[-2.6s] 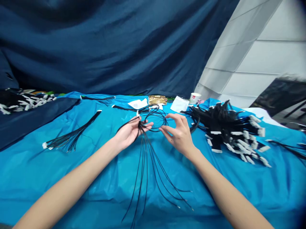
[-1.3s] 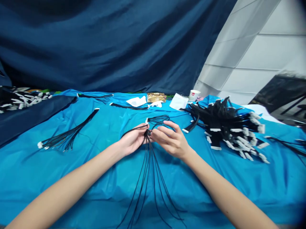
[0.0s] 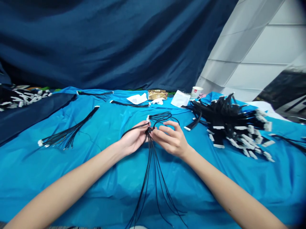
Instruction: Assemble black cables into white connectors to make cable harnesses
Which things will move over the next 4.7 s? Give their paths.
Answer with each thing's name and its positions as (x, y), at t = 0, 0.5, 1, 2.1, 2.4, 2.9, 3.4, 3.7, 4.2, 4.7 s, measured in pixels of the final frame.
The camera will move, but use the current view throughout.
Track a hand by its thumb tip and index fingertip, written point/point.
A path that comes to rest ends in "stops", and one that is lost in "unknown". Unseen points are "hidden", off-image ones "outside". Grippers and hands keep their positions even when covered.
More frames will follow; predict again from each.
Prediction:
left hand: (149, 126)/(150, 123) (149, 125)/(152, 122) (149, 125)/(152, 123) (147, 124)/(151, 123) (145, 124)/(148, 123) (149, 124)/(150, 123) (152, 125)/(152, 123) (153, 125)/(153, 124) (154, 125)/(156, 126) (155, 129)/(157, 125)
right hand: (154, 136)/(152, 138) (154, 135)/(151, 137) (155, 135)/(152, 135) (163, 123)/(161, 122) (179, 109)/(177, 109) (163, 127)/(158, 125) (163, 128)/(159, 127) stops

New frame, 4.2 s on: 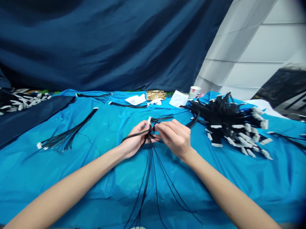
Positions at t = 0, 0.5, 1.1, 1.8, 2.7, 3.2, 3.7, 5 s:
black cable harness with white connector: (150, 132) (151, 133) (147, 135) (146, 134) (148, 130) (149, 131) (148, 131) (143, 128)
left hand: (152, 125)/(153, 126) (153, 130)/(155, 126) (148, 131)/(149, 129) (147, 129)/(148, 127) (149, 123)/(150, 125) (151, 124)/(151, 126) (150, 123)/(151, 126) (142, 122)/(145, 120)
right hand: (158, 131)/(155, 128) (158, 129)/(155, 128) (149, 143)/(148, 144) (152, 132)/(149, 131) (157, 126)/(157, 130) (157, 126)/(157, 132) (157, 127)/(155, 128) (152, 138)/(147, 142)

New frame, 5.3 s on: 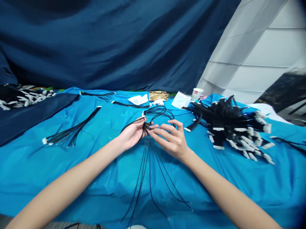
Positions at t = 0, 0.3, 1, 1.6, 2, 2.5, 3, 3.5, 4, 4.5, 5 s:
black cable harness with white connector: (146, 127) (146, 127) (147, 128) (147, 128) (148, 128) (147, 128) (148, 128) (152, 131) (147, 129) stops
left hand: (145, 121)/(147, 119) (145, 122)/(148, 119) (148, 122)/(148, 121) (149, 122)/(148, 122) (150, 122)/(148, 123) (150, 122)/(148, 123) (150, 122)/(149, 123) (154, 123)/(156, 126) (148, 123)/(149, 121) (144, 122)/(144, 119) (144, 122)/(146, 120)
right hand: (155, 135)/(150, 135) (153, 136)/(149, 137) (181, 112)/(179, 106) (165, 125)/(162, 124) (163, 125)/(162, 126) (163, 125)/(162, 127) (163, 124)/(162, 127) (160, 129)/(158, 128) (158, 132)/(154, 128) (151, 142)/(146, 140) (153, 139)/(149, 139)

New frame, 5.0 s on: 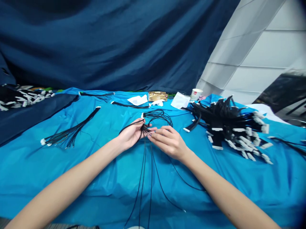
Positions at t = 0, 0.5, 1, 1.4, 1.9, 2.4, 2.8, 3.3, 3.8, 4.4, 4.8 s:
left hand: (144, 123)/(145, 121) (145, 123)/(146, 122) (148, 121)/(148, 124) (150, 121)/(151, 124) stops
right hand: (153, 140)/(149, 140) (164, 123)/(162, 122) (163, 126)/(162, 129) (162, 128)/(161, 130) (160, 130)/(159, 132) (159, 129)/(160, 135) (160, 129)/(161, 136) (159, 130)/(161, 137) stops

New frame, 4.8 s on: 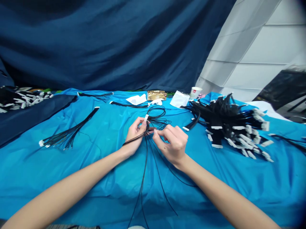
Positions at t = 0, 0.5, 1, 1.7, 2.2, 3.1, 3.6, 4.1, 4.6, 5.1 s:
black cable harness with white connector: (147, 129) (148, 129) (151, 132) (139, 124) (138, 124) (145, 127) stops
left hand: (149, 121)/(149, 124) (150, 121)/(150, 124) (153, 125)/(154, 128) (137, 116)/(138, 115) (137, 117)/(139, 116) (147, 122)/(147, 122) stops
right hand: (156, 130)/(158, 137) (157, 129)/(156, 130) (157, 129)/(153, 128) (158, 131)/(160, 126) (155, 133)/(149, 131) (162, 124)/(159, 122) (161, 125)/(159, 125) stops

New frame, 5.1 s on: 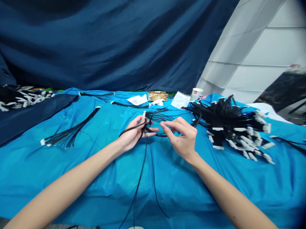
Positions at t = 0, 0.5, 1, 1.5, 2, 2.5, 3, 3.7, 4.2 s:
black cable harness with white connector: (146, 127) (147, 129) (150, 132) (144, 128) (143, 128) (143, 127) (143, 126) (142, 125) (144, 128)
left hand: (148, 121)/(148, 122) (149, 121)/(150, 123) (152, 125)/(154, 127) (143, 123)/(143, 119) (142, 121)/(143, 119) (142, 121)/(144, 118) (142, 120)/(145, 118) (141, 119)/(143, 117) (144, 122)/(145, 119)
right hand: (163, 125)/(161, 125) (159, 129)/(156, 126) (157, 131)/(157, 128) (151, 139)/(146, 138) (151, 138)/(149, 139) (152, 138)/(150, 138) (151, 138)/(150, 138) (151, 142)/(148, 140) (149, 140)/(146, 142)

